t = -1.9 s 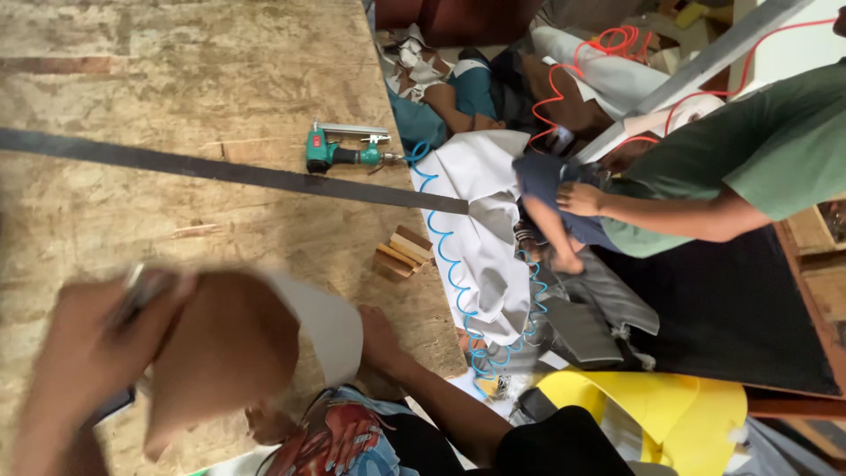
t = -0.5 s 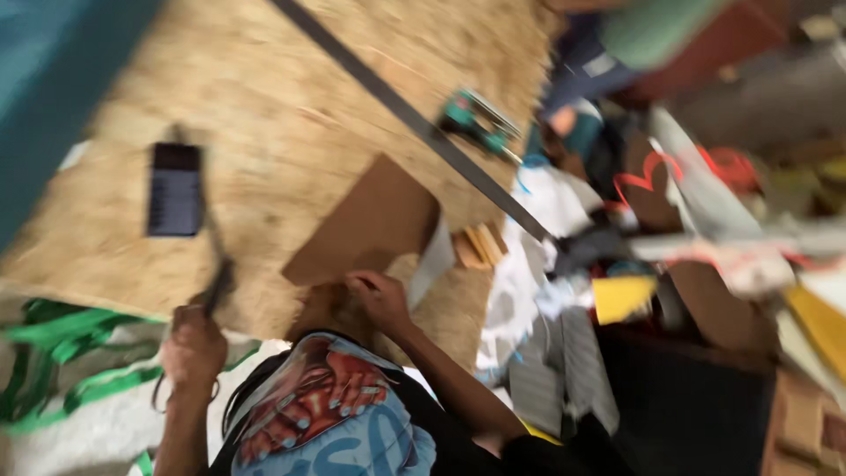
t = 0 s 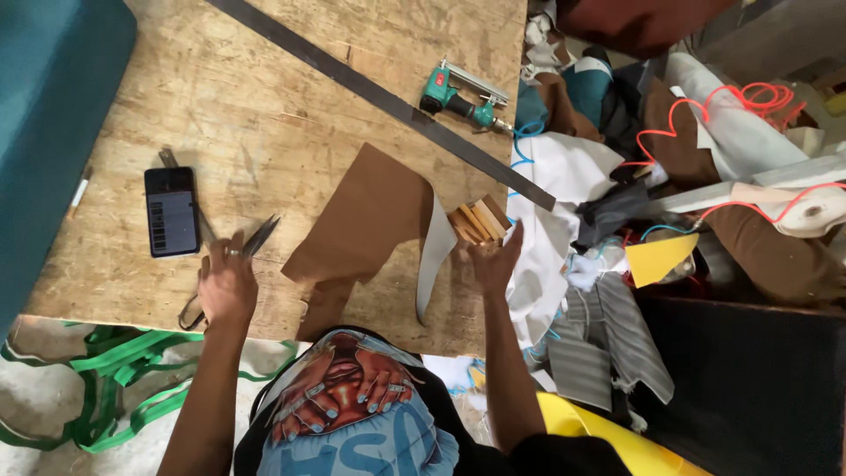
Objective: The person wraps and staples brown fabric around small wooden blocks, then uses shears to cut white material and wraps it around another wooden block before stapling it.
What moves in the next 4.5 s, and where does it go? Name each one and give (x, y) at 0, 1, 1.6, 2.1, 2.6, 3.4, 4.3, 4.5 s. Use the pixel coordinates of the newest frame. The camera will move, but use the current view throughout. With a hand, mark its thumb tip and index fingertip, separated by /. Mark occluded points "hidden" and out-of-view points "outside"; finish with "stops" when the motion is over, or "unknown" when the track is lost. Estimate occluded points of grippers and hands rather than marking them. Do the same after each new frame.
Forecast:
black-handled shears: (231, 267) (227, 230) (227, 230) (227, 230) (227, 230) (222, 213) (267, 316) (275, 318)
brown fabric piece with white backing: (364, 225) (330, 222) (332, 233) (332, 237) (331, 237) (324, 225) (296, 254) (310, 244)
wooden block: (489, 217) (394, 177) (324, 247) (310, 256) (309, 249) (302, 248) (299, 234) (287, 271)
left hand: (250, 261)/(241, 233) (295, 286)/(290, 287) (310, 304)/(310, 304) (304, 305)/(304, 301) (304, 299)/(304, 296) (221, 229)/(211, 209) (272, 314)/(276, 321) (276, 314)/(278, 321)
right hand: (470, 244)/(520, 220) (397, 208)/(413, 160) (355, 252)/(318, 225) (318, 278)/(326, 234) (318, 269)/(316, 222) (375, 273)/(371, 249) (304, 261)/(296, 223) (312, 278)/(266, 255)

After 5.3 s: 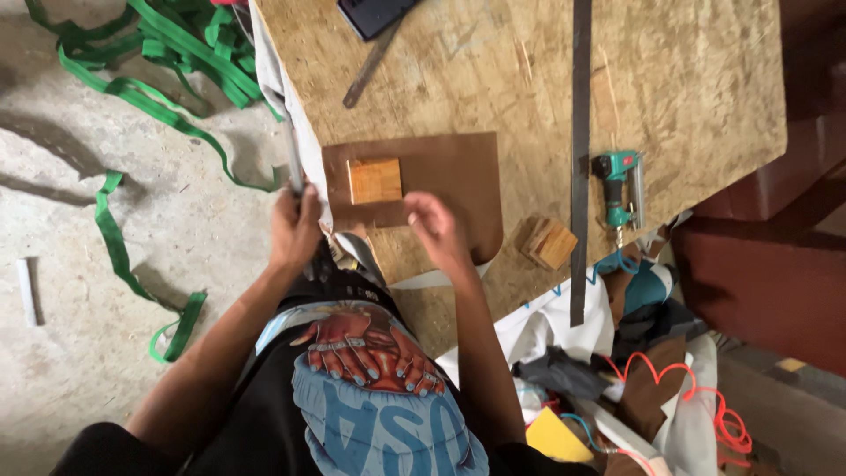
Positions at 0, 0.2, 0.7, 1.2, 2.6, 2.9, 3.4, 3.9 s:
black-handled shears: (297, 188) (387, 206) (446, 307) (444, 281) (449, 225) (464, 274) (455, 286) (389, 221)
brown fabric piece with white backing: (420, 178) (420, 178) (432, 189) (433, 186) (479, 203) stops
brown fabric square: hidden hidden hidden hidden (409, 194) (408, 173) (386, 169) (382, 172)
wooden block: (375, 181) (375, 181) (375, 181) (375, 181) (384, 185) (402, 167) (393, 161) (389, 164)
left hand: (312, 189)/(316, 192) (402, 198)/(401, 211) (413, 242)/(403, 238) (414, 231)/(420, 225) (388, 224)/(393, 185) (374, 181)/(411, 142) (353, 194)/(320, 151) (336, 195)/(324, 196)
right hand: (408, 218)/(406, 196) (391, 282)/(389, 257) (439, 335)/(443, 336) (432, 299)/(437, 307) (436, 239)/(443, 245) (467, 302)/(464, 306) (466, 306)/(463, 308) (400, 252)/(408, 250)

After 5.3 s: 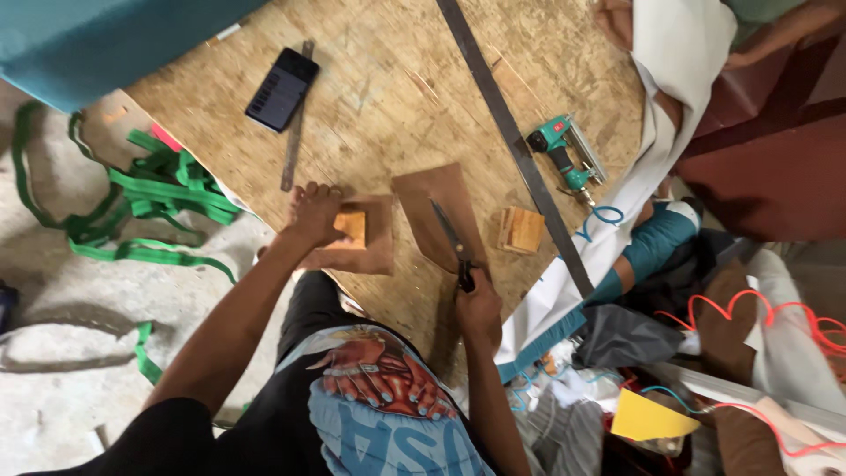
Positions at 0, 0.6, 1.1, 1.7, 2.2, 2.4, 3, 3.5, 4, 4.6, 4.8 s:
black-handled shears: (460, 251) (423, 280) (443, 307) (473, 352) (504, 307) (506, 307) (388, 399) (424, 356) (438, 325) (447, 388) (461, 356)
brown fabric piece with white backing: (436, 212) (416, 250) (395, 282) (390, 311) (408, 305) (407, 306) (429, 295) (427, 299) (418, 297) (393, 293) (388, 297)
brown fabric square: (354, 235) (203, 52) (258, 115) stops
wooden block: (346, 229) (189, 51) (213, 76) (244, 110) stops
wooden block: (524, 230) (524, 230) (524, 230) (485, 257) (410, 284) (402, 288) (399, 287) (399, 287) (399, 287) (399, 287) (392, 292)
left hand: (347, 244)/(344, 203) (199, 75)/(174, 47) (285, 141)/(286, 117) (467, 266)/(510, 242) (394, 288)/(451, 275) (391, 288)/(444, 277) (389, 296)/(426, 241) (387, 297)/(414, 237) (379, 299)/(407, 239) (415, 256)/(422, 252) (407, 261)/(412, 260)
right hand: (467, 282)/(469, 270) (417, 319)/(427, 309) (412, 357)/(425, 340) (429, 387)/(445, 385) (460, 341)/(476, 339) (466, 338)/(480, 338) (351, 433)/(345, 434) (384, 376)/(375, 387) (398, 343)/(389, 358) (411, 388)/(404, 400) (412, 385)/(425, 386)

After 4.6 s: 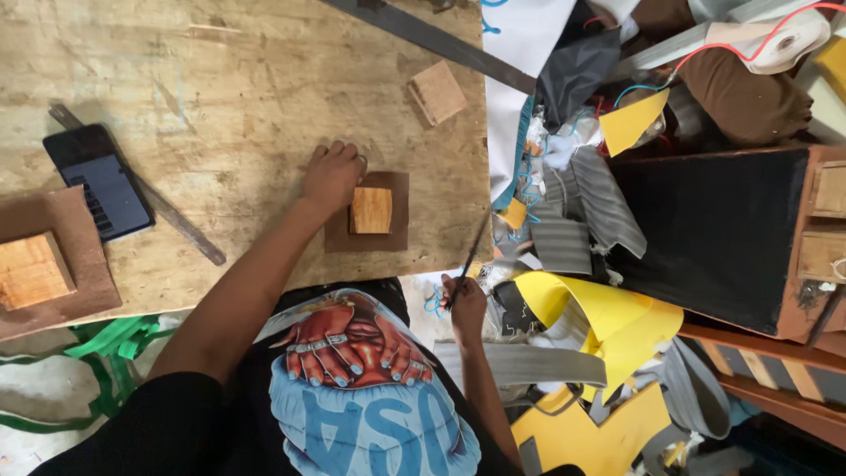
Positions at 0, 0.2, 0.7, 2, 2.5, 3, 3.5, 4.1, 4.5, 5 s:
black-handled shears: (464, 271) (456, 237) (445, 198) stops
brown fabric piece with white backing: (370, 214) (370, 223) (366, 217) (375, 203) (369, 206) (384, 198) (329, 219) (302, 226) (319, 238) (327, 244)
wooden block: (371, 210) (368, 217) (362, 214) (380, 195) (378, 192) (387, 189) (330, 213) (306, 219) (319, 233) (322, 235)
green pneumatic staple gun: outside outside outside (419, 206) (402, 193) (459, 193) (405, 162) (367, 180) stops
left hand: (354, 178)/(357, 169) (351, 190)/(355, 185) (352, 218)/(350, 188) (368, 224)/(357, 178) (365, 229)/(352, 182) (378, 207)/(359, 170) (328, 227)/(311, 202) (279, 232)/(260, 207) (297, 232)/(298, 227) (325, 263)/(314, 205)
right hand: (444, 274)/(447, 284) (444, 271)/(455, 262) (463, 122)/(464, 112) (418, 206)/(415, 210) (394, 187)/(404, 203) (454, 183)/(457, 199) (400, 184)/(412, 132) (332, 224)/(322, 210) (331, 228)/(312, 216) (337, 229)/(327, 218)

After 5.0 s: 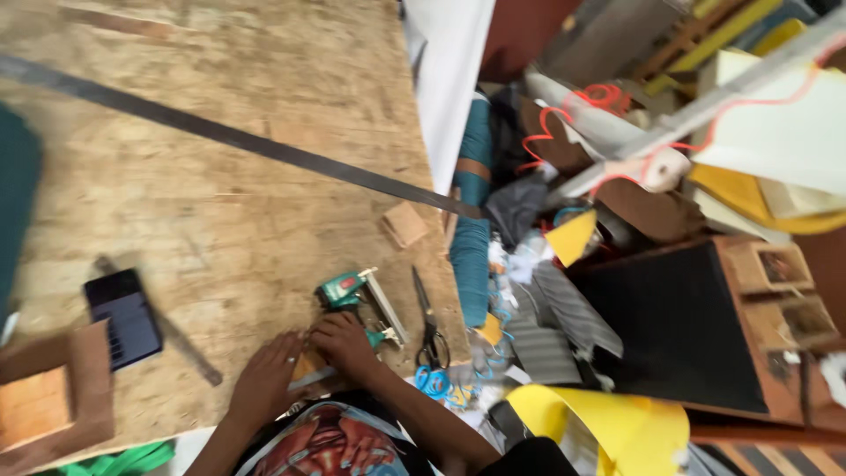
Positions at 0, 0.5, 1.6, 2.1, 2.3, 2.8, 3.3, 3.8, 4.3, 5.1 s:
brown fabric piece with white backing: (312, 366) (323, 333) (303, 316) (302, 323) (305, 335) (307, 357) (305, 352) (308, 346) (311, 327) (305, 317)
wooden block: (308, 364) (317, 336) (299, 320) (299, 331) (304, 340) (309, 359) (303, 357) (302, 349) (308, 327) (312, 321)
green pneumatic staple gun: (360, 304) (352, 293) (345, 273) (347, 279) (347, 279) (347, 279) (347, 279) (347, 279) (356, 292) (324, 301)
left hand: (309, 388)/(302, 330) (313, 368)/(303, 319) (306, 347)/(274, 301) (308, 346)/(270, 310) (282, 345)/(281, 328) (290, 360)/(300, 338) (279, 356)/(309, 327) (302, 371)/(302, 321) (299, 343)/(307, 311) (303, 337)/(307, 315)
right hand: (321, 351)/(313, 339) (350, 320)/(360, 283) (342, 289)/(360, 269) (325, 332)/(326, 328) (331, 332)/(330, 328) (332, 350)/(325, 339) (329, 340)/(316, 329) (331, 328)/(323, 311) (359, 299)/(365, 307) (323, 302)/(340, 320)

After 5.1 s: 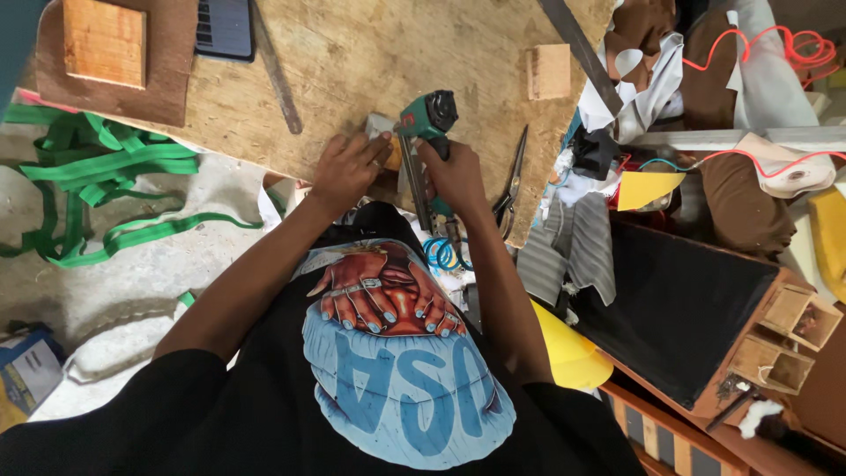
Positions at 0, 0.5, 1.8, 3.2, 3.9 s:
brown fabric piece with white backing: (383, 145) (388, 153) (391, 176) (385, 154) (382, 144)
wooden block: (390, 153) (390, 156) (392, 172) (385, 152) hidden
green pneumatic staple gun: (427, 143) (445, 136) (460, 134) (460, 134) (442, 159)
left hand: (374, 167)/(387, 144) (379, 173)/(387, 153) (361, 171)/(372, 150) (375, 184)/(395, 132) (371, 167)/(392, 136)
right hand: (418, 141)/(425, 169) (432, 135)/(442, 144) (416, 179)/(406, 161) (425, 175)/(421, 147) (431, 157)/(443, 174)

